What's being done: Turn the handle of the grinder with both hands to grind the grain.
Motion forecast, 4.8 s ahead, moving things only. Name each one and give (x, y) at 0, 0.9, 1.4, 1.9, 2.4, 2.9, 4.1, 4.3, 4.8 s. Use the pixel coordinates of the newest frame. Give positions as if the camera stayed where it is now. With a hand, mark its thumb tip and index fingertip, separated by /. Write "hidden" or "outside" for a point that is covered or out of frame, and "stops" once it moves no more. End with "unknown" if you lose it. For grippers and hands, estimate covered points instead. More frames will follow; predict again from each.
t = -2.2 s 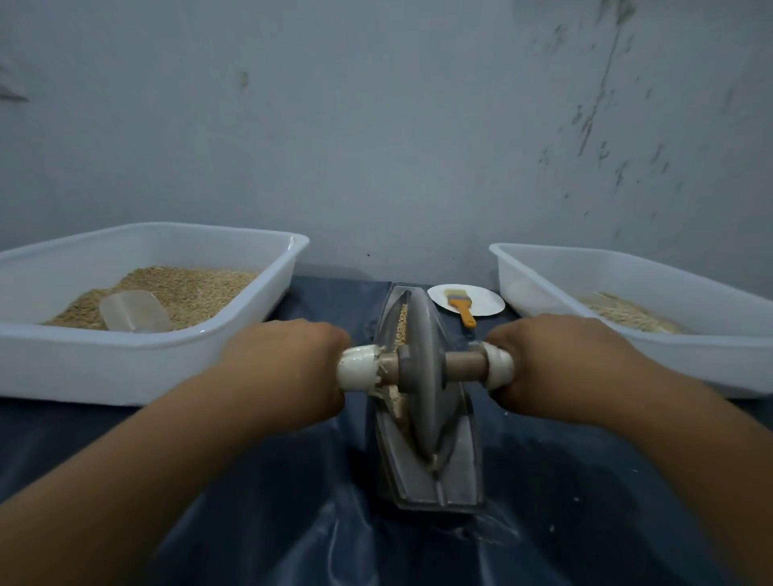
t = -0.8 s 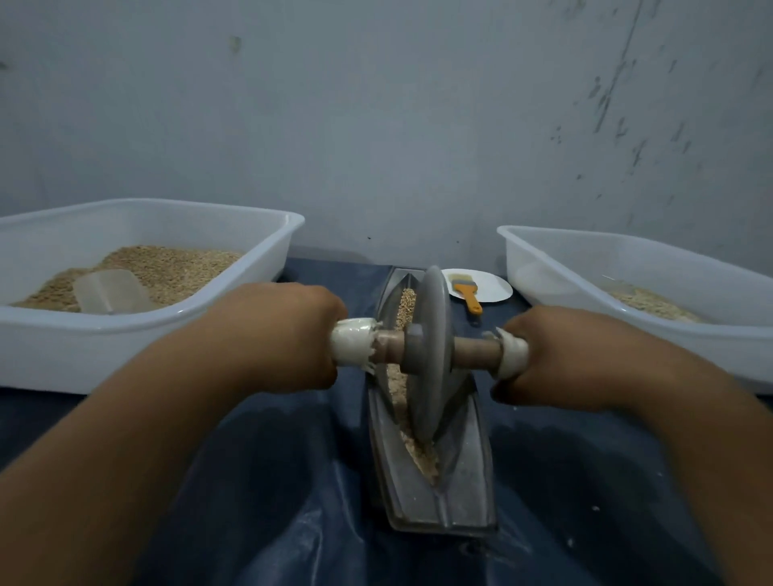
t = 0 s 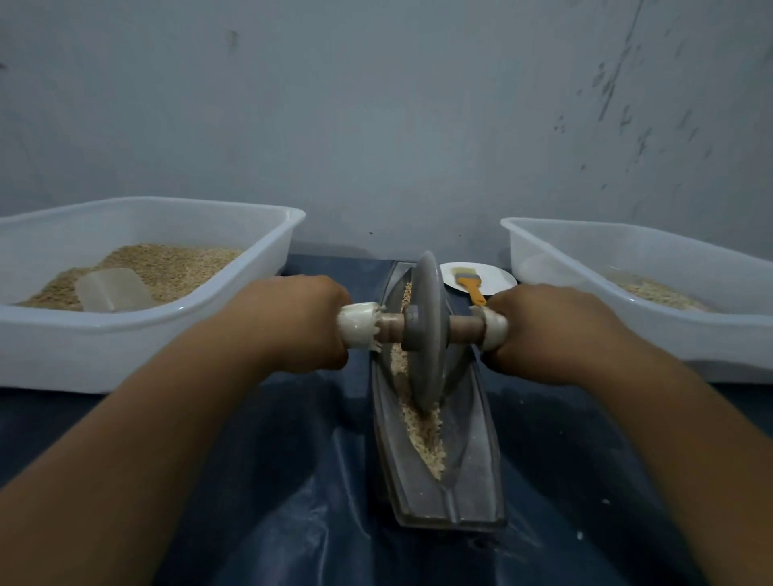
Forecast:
metal grinding wheel with wooden axle handles: (428, 329) (430, 335) (431, 343) (445, 355) (451, 361) (451, 359) (434, 334) (453, 353) (444, 345)
left hand: (344, 353)/(346, 331) (346, 357)/(349, 339) (335, 364)/(335, 345) (323, 367)/(330, 344) (317, 384)/(341, 348) (315, 380)/(330, 349) (325, 355)/(329, 334) (321, 368)/(327, 340) (320, 363)/(331, 341)
right hand: (484, 347)/(498, 340) (480, 354)/(493, 345) (487, 367)/(502, 355) (501, 406)/(499, 374) (517, 421)/(510, 384) (520, 422)/(509, 381) (475, 349)/(498, 345) (501, 409)/(500, 376) (489, 397)/(500, 369)

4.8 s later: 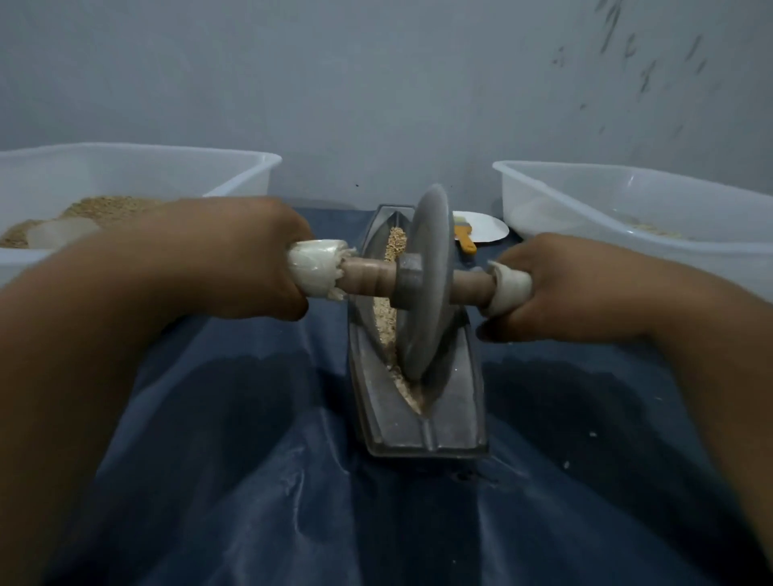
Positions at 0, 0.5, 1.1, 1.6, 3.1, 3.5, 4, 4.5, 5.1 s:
metal grinding wheel with wooden axle handles: (428, 283) (418, 272) (421, 276) (431, 285) (420, 274) (432, 284) (423, 274) (415, 270) (426, 290)
left hand: (296, 306)/(307, 283) (302, 299)/(303, 280) (299, 299)/(299, 281) (302, 306)/(310, 281) (297, 302)/(298, 280) (294, 300)/(295, 278) (306, 289)/(304, 268) (306, 295)/(308, 274) (298, 308)/(296, 286)
right hand: (476, 335)/(488, 307) (471, 303)/(498, 289) (472, 310)/(489, 292) (480, 338)/(490, 308) (474, 311)/(495, 290) (487, 335)/(502, 309) (475, 306)/(496, 291) (469, 277)/(490, 276) (497, 339)/(490, 308)

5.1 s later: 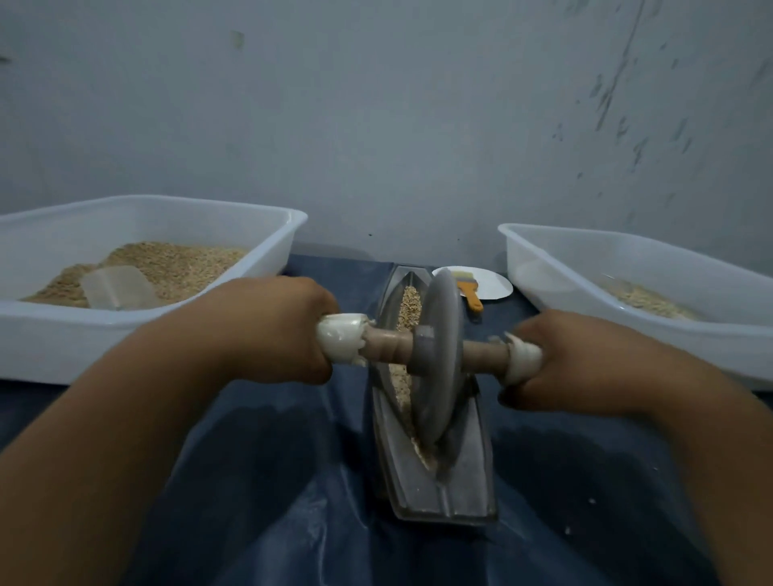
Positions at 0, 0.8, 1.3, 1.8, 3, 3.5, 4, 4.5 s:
metal grinding wheel with wooden axle handles: (438, 353) (431, 343) (430, 350) (440, 354) (426, 333) (431, 337) (433, 345) (442, 355)
left hand: (323, 363)/(323, 344) (333, 355)/(331, 340) (321, 373)/(328, 352) (320, 371)/(338, 343) (327, 357)/(332, 336) (326, 354)/(333, 336) (324, 361)/(327, 342) (328, 377)/(337, 350)
right hand: (502, 402)/(496, 372) (492, 373)/(507, 360) (496, 387)/(504, 365) (509, 410)/(509, 380) (488, 356)/(503, 341) (491, 373)/(513, 360) (497, 392)/(513, 368) (511, 412)/(512, 379)

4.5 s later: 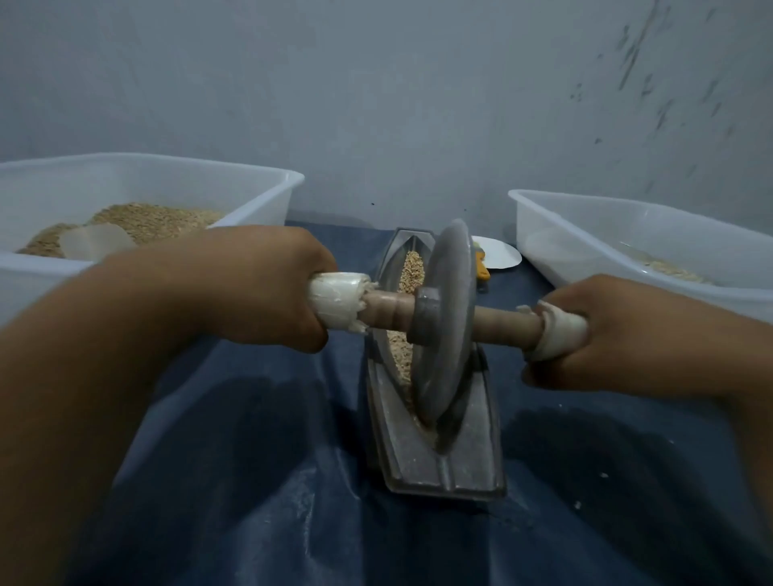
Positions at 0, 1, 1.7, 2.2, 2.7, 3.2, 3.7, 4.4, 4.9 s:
metal grinding wheel with wooden axle handles: (446, 319) (449, 317) (436, 306) (439, 313) (444, 322) (443, 318) (431, 266) (432, 275) (447, 319)
left hand: (320, 341)/(330, 312) (329, 329)/(337, 303) (328, 322)/(333, 303) (327, 336)/(331, 312) (324, 351)/(325, 318) (333, 318)/(336, 303) (351, 265)/(358, 251) (355, 279)/(360, 264) (335, 312)/(327, 298)
right hand: (520, 380)/(522, 345) (522, 381)/(525, 345) (519, 341)/(532, 326) (524, 364)/(536, 339) (535, 378)/(538, 341) (524, 357)/(548, 350) (485, 289)/(495, 279) (494, 297)/(506, 297) (514, 362)/(520, 344)

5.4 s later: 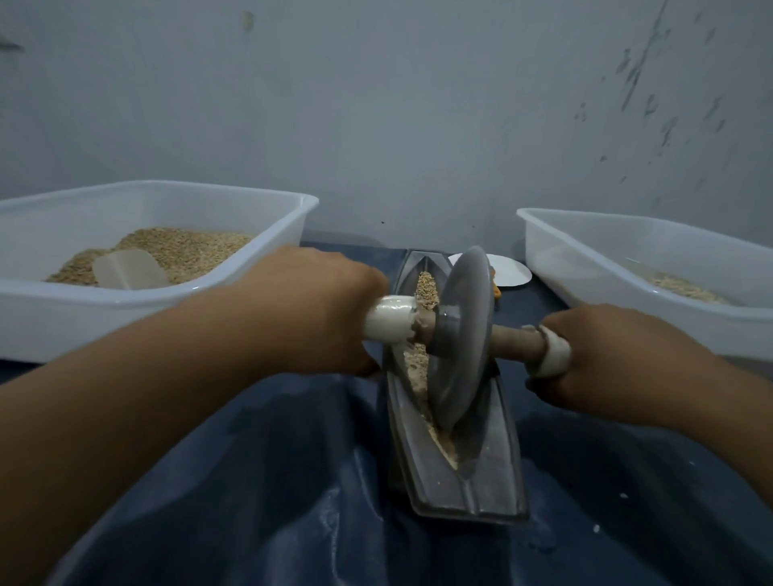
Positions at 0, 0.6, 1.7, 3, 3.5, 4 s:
metal grinding wheel with wooden axle handles: (463, 336) (459, 339) (450, 333) (449, 324) (440, 316) (439, 317)
left hand: (373, 364)/(361, 318) (355, 334)/(348, 316) (363, 326)/(343, 318) (374, 318)/(368, 307) (381, 318)/(369, 306) (382, 320)/(369, 307)
right hand: (526, 379)/(536, 367) (524, 370)/(547, 365) (521, 356)/(539, 353) (511, 344)/(530, 343) (496, 330)/(515, 330) (502, 327)/(518, 328)

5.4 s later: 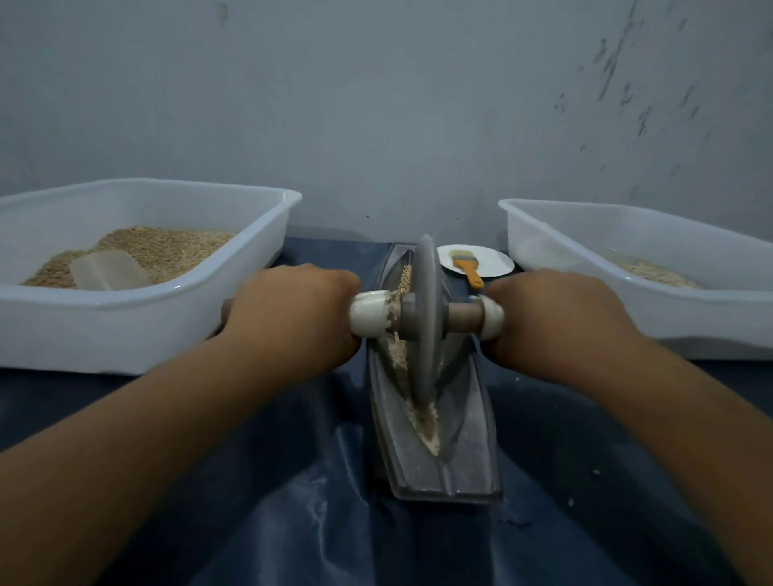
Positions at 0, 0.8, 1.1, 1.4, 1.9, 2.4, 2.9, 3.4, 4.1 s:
metal grinding wheel with wooden axle handles: (425, 317) (428, 324) (421, 316) (432, 331) (430, 327) (429, 320) (424, 303) (421, 309) (448, 337)
left hand: (354, 322)/(334, 315) (359, 316)/(346, 304) (359, 313)/(344, 302) (357, 327)/(343, 312) (356, 314)/(348, 304) (362, 310)/(352, 300) (344, 294)/(341, 286) (325, 322)/(325, 309) (311, 352)/(328, 322)
right hand: (489, 325)/(508, 324) (493, 329)/(513, 330) (483, 312)/(504, 317) (498, 339)/(512, 331) (504, 335)/(508, 325) (487, 325)/(502, 323) (489, 324)/(502, 316) (486, 328)/(505, 319) (510, 394)/(507, 355)

